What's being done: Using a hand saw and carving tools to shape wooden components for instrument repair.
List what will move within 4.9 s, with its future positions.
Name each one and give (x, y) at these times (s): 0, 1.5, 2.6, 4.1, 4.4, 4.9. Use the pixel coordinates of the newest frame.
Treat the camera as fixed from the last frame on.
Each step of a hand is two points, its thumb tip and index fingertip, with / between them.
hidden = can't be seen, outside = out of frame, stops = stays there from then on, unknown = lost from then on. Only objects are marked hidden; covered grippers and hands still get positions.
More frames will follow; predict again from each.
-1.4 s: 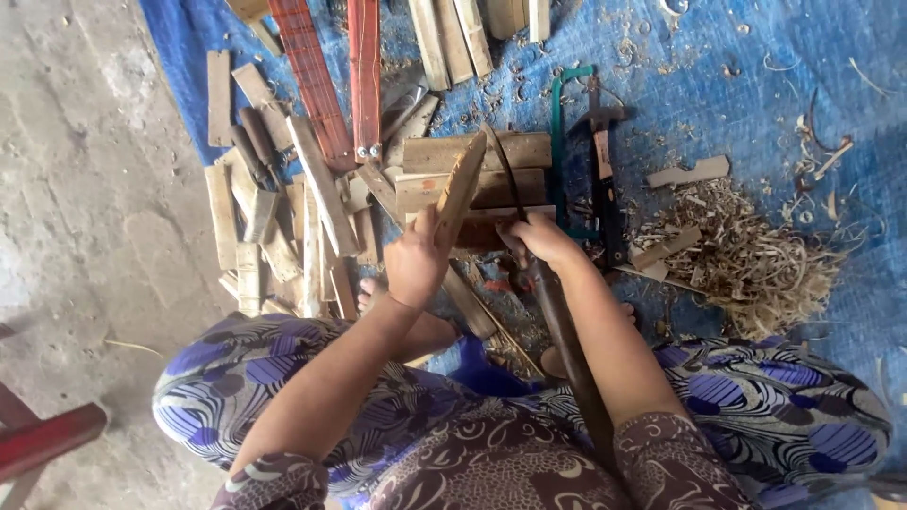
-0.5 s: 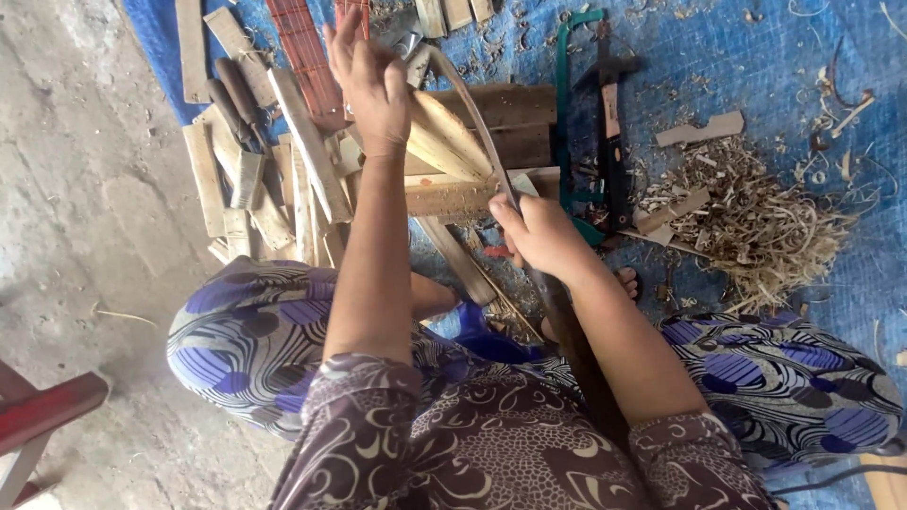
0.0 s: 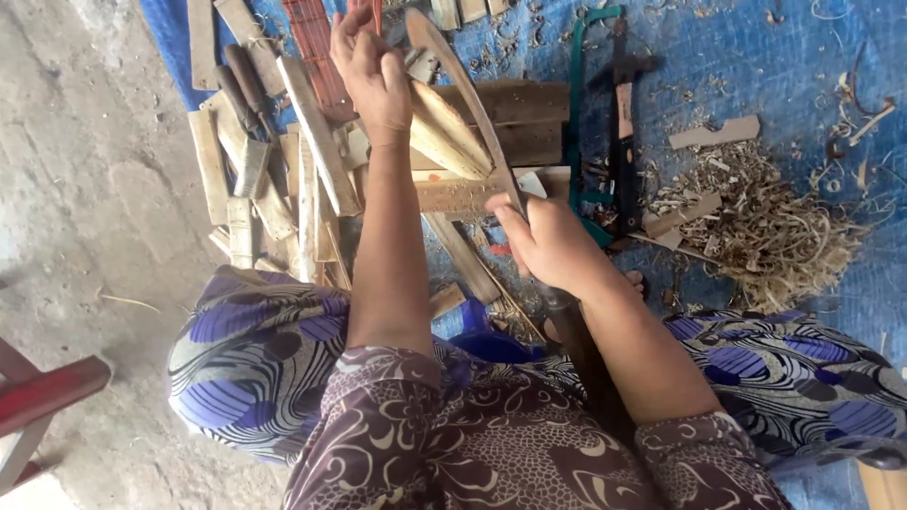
round wooden disc with braces: (445, 130) (463, 123) (483, 130) (483, 117) (478, 109) (460, 131)
long knife with dark wooden handle: (547, 280) (562, 259) (571, 244) (561, 247) (567, 245) (582, 256)
left hand: (392, 60)/(394, 60) (430, 90)/(385, 34) (477, 137)/(476, 95) (471, 138)/(485, 102) (465, 126)/(472, 87) (439, 124)/(437, 96)
right hand: (501, 214)/(490, 213) (533, 207)/(531, 215) (536, 169)/(528, 170) (538, 189)/(526, 192) (543, 190)/(527, 186) (549, 183)/(537, 175)

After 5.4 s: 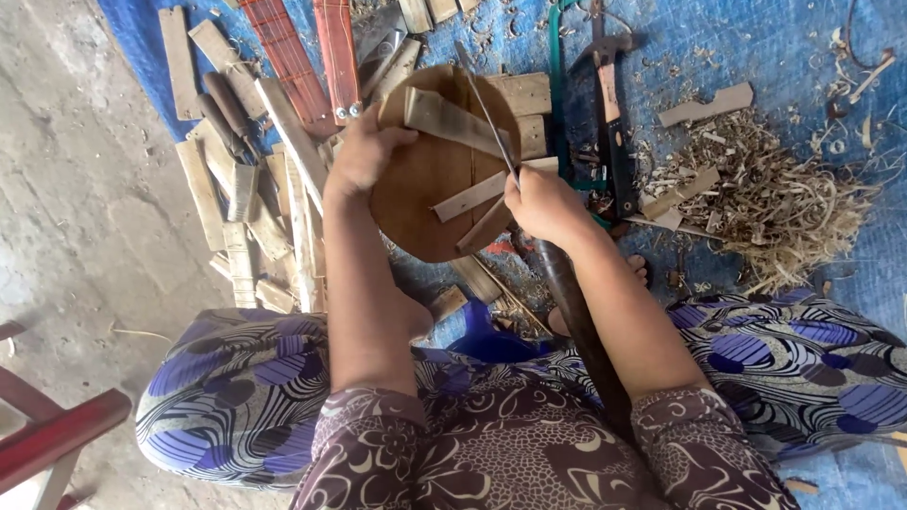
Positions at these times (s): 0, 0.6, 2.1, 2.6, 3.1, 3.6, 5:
round wooden disc with braces: (444, 163) (449, 162) (430, 122) (450, 138) (456, 144) (457, 142) (462, 152)
long knife with dark wooden handle: (556, 264) (563, 260) (578, 182) (650, 140) (612, 204) (604, 195) (602, 184)
left hand: (416, 137)/(407, 111) (397, 147)/(393, 121) (386, 132)/(377, 118) (414, 166)/(407, 161) (421, 167)/(408, 165) (416, 161)/(405, 159) (416, 163)/(408, 157)
right hand: (511, 180)/(514, 203) (517, 188)/(512, 194) (539, 102)/(553, 47) (594, 100)/(614, 82) (577, 185)/(598, 170) (576, 183)/(598, 175) (590, 178)/(610, 171)

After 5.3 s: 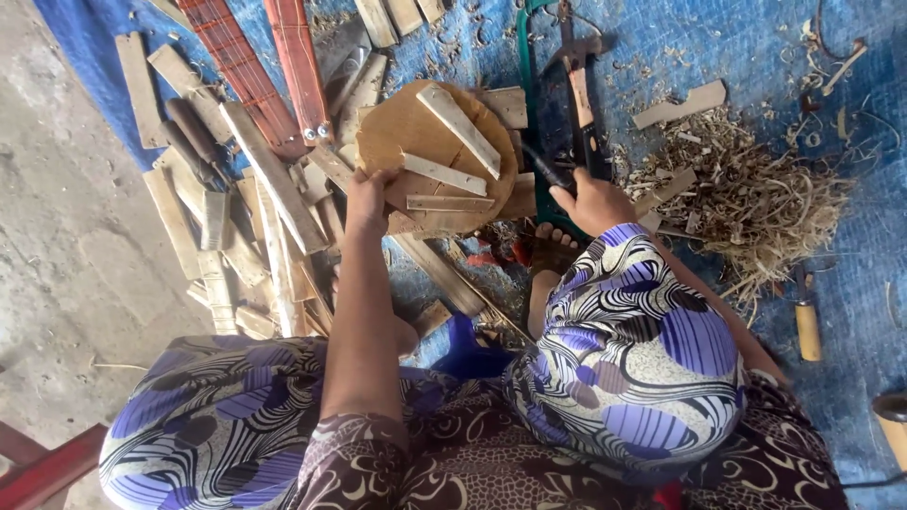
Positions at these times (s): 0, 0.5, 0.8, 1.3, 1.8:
left hand: (392, 170)/(383, 165) (397, 170)/(387, 164) (396, 168)/(386, 164) (394, 170)/(383, 167) (395, 150)/(389, 145)

